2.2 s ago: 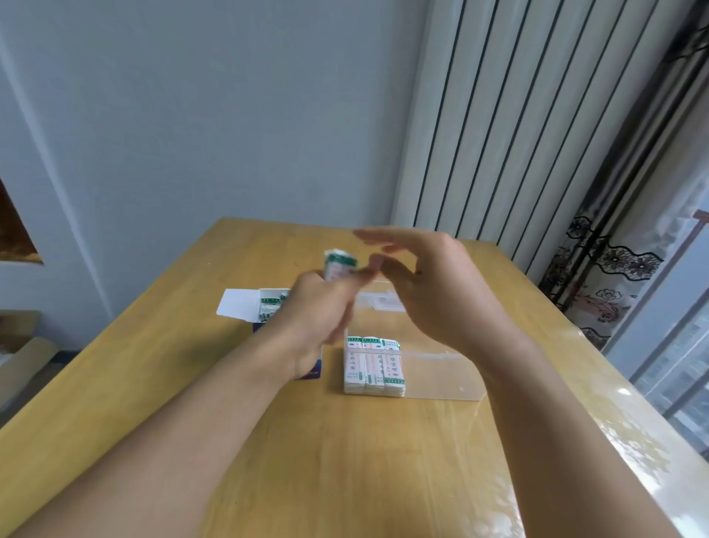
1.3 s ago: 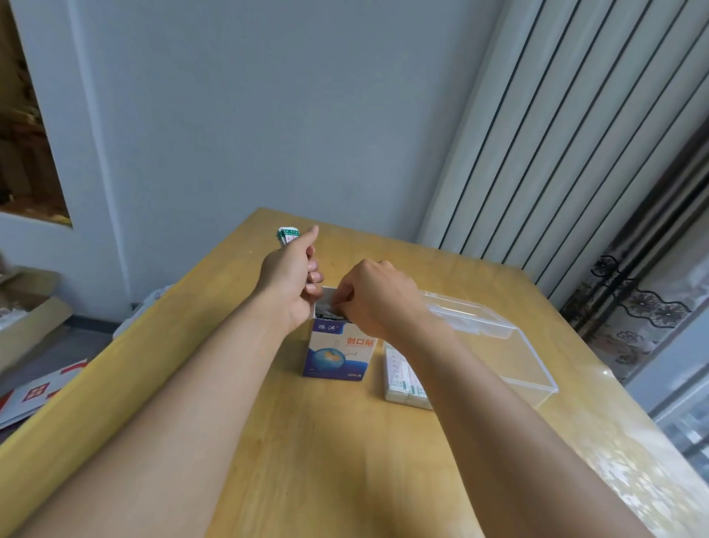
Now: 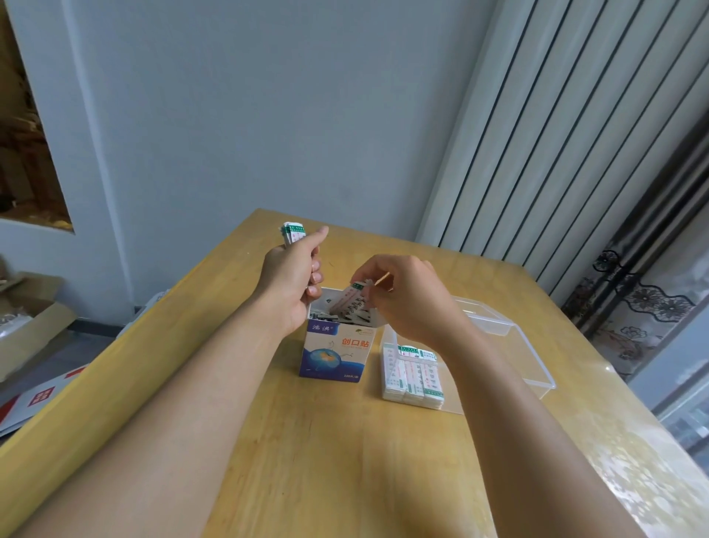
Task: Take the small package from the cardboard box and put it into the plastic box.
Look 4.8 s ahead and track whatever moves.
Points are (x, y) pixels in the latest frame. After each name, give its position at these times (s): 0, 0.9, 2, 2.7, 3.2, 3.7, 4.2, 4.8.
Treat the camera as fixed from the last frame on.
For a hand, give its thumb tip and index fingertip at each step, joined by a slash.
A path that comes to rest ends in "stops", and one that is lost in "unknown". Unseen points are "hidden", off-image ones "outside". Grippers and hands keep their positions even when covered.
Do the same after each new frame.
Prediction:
stack of white and green wrapped bandages: (294, 235) (310, 222) (400, 281) (405, 289) (410, 279) (435, 277) (439, 281) (462, 368)
single wrapped bandage: (350, 300) (381, 259) (408, 289) hidden hidden hidden hidden hidden
left hand: (326, 229)/(316, 251) (338, 202)/(330, 238) (439, 260)/(422, 301) (418, 311)/(428, 315) (420, 293)/(416, 315) (451, 314)/(446, 303) (458, 322)/(462, 314) (429, 299)/(431, 281)
right hand: (369, 283)/(354, 282) (409, 242)/(408, 242) (419, 261)/(408, 247) (394, 264)/(396, 252) (410, 248)/(404, 242) (436, 294)/(427, 291) (435, 296)/(434, 284) (473, 374)/(467, 368)

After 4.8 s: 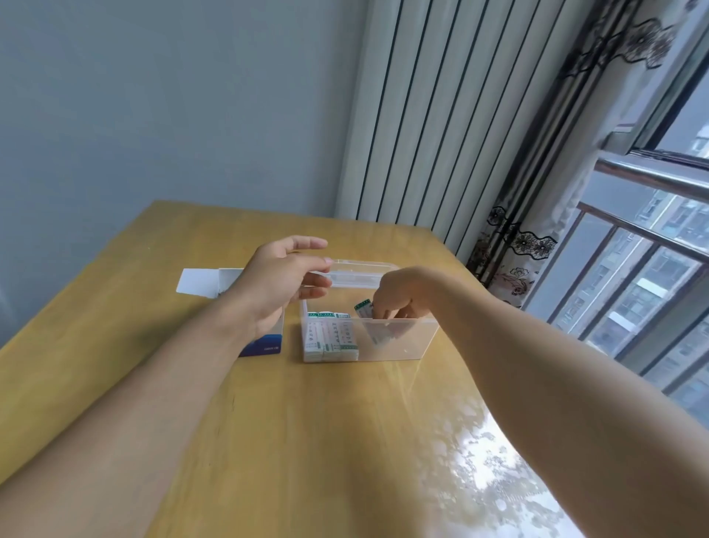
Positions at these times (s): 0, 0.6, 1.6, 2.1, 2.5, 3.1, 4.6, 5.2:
stack of white and green wrapped bandages: (373, 322) (373, 336) (365, 338) (365, 338) (365, 338) stops
left hand: (329, 263)/(329, 247) (328, 267)/(331, 252) (331, 268)/(332, 258) (330, 268)/(332, 259) (328, 270)/(331, 261) (323, 260)/(325, 251) (242, 209)/(245, 206) (180, 209)/(233, 234)
right hand: (382, 325)/(378, 321) (380, 322)/(382, 319) (378, 318)/(375, 316) (383, 319)/(380, 318) (383, 324)/(384, 332) (380, 319)/(383, 329) (326, 270)/(339, 264) (242, 282)/(239, 280)

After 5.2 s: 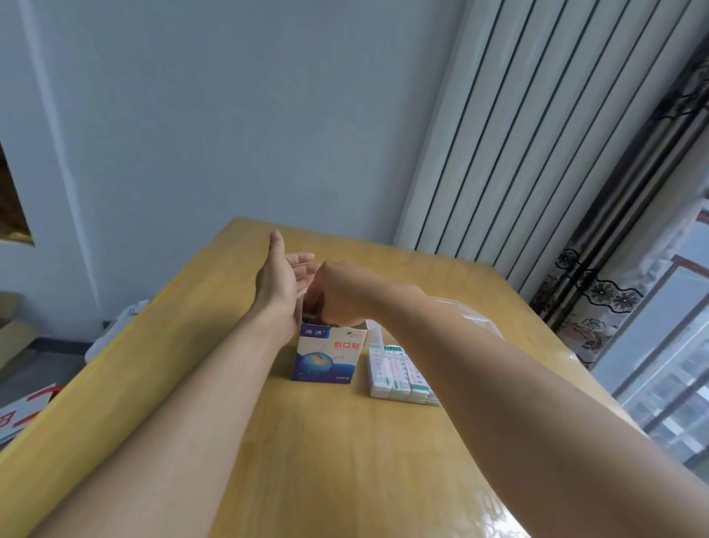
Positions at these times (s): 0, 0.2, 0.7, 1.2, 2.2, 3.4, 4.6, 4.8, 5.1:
bunch of white and green wrapped bandages: hidden hidden (339, 268) (371, 261) (457, 306) (457, 311) (456, 312) (452, 310) (455, 300)
left hand: (276, 232)/(317, 259) (277, 232)/(317, 258) (304, 235)/(327, 238) (393, 276)/(396, 267) (475, 334)/(487, 334) (506, 316)/(496, 318) (488, 286)/(490, 313) (447, 260)/(477, 309) (447, 262)/(469, 300)
right hand: (320, 307)/(316, 304) (321, 305)/(319, 298) (352, 248)/(353, 244) (378, 242)/(377, 236) (448, 282)/(435, 260) (460, 273)/(466, 274) (465, 288)/(461, 286) (466, 285)/(464, 284) (479, 276)/(482, 268)

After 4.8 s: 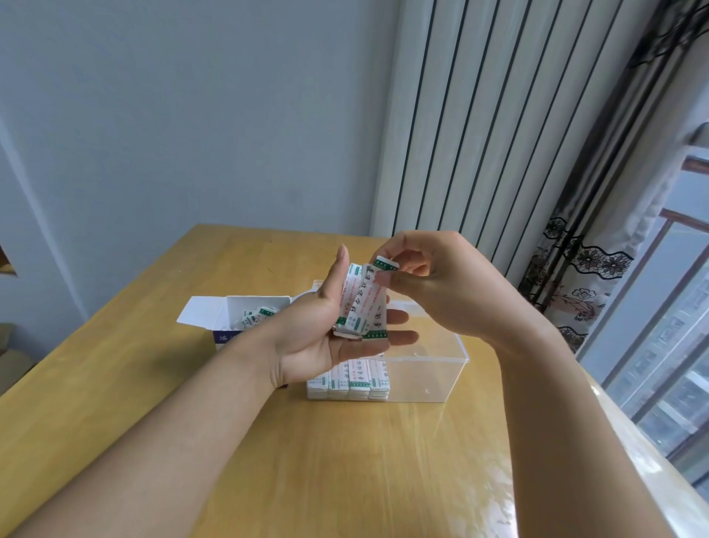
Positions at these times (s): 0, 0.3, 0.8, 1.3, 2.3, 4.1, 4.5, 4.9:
bunch of white and green wrapped bandages: (363, 301) (363, 291) (368, 300) (366, 304) (363, 288) (388, 378) stops
left hand: (350, 247)/(398, 296) (352, 249)/(387, 288) (367, 254)/(395, 303) (395, 338)/(404, 338) (397, 305)/(354, 317) (355, 279)/(352, 274) stops
right hand: (376, 272)/(373, 271) (382, 260)/(386, 251) (383, 266)/(378, 253) (349, 279)/(352, 257) (363, 277)/(354, 266) (408, 349)/(408, 342) (405, 347)/(405, 341) unknown

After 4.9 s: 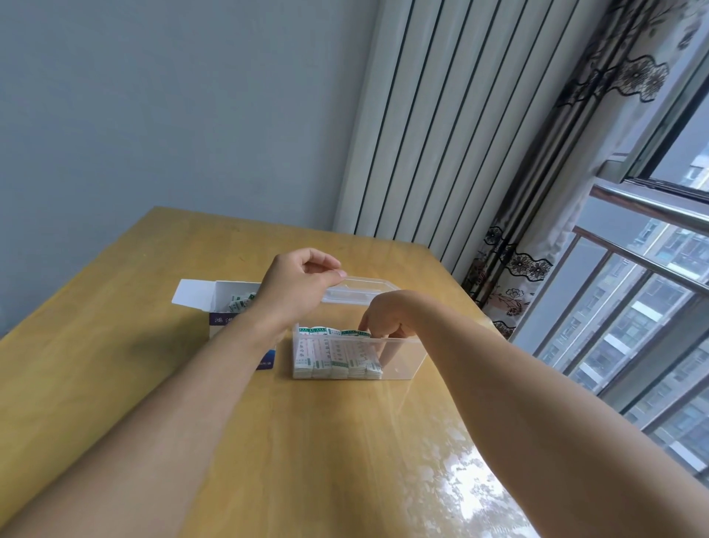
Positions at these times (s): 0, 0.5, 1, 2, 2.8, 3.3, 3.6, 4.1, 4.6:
bunch of white and green wrapped bandages: hidden hidden hidden hidden hidden hidden (218, 309) (221, 296) (241, 278)
left hand: (343, 270)/(341, 266) (324, 254)/(323, 250) (315, 249)/(313, 245) (313, 248)/(312, 246) (204, 215)/(242, 244) (201, 246)/(237, 285) (195, 256)/(232, 297) (212, 255)/(221, 295) (227, 306)/(236, 299)

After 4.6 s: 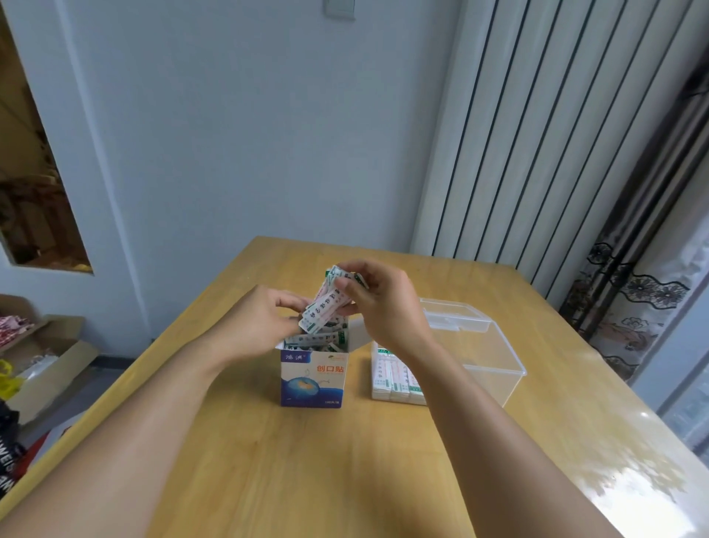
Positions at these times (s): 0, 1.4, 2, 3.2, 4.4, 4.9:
bunch of white and green wrapped bandages: (327, 300) (400, 279) (401, 271) (304, 249) (353, 294) (357, 293)
pair of wrapped bandages: hidden hidden hidden (320, 311) (355, 297) (358, 295)
left hand: (314, 324)/(322, 318) (413, 300)/(425, 307) (401, 286)/(421, 288) (317, 236)/(325, 270) (382, 318)/(375, 314) (377, 294)/(382, 298)
right hand: (340, 280)/(337, 273) (394, 256)/(394, 232) (391, 260)/(385, 244) (337, 294)/(336, 293) (345, 266)/(341, 252) (358, 251)/(353, 248)

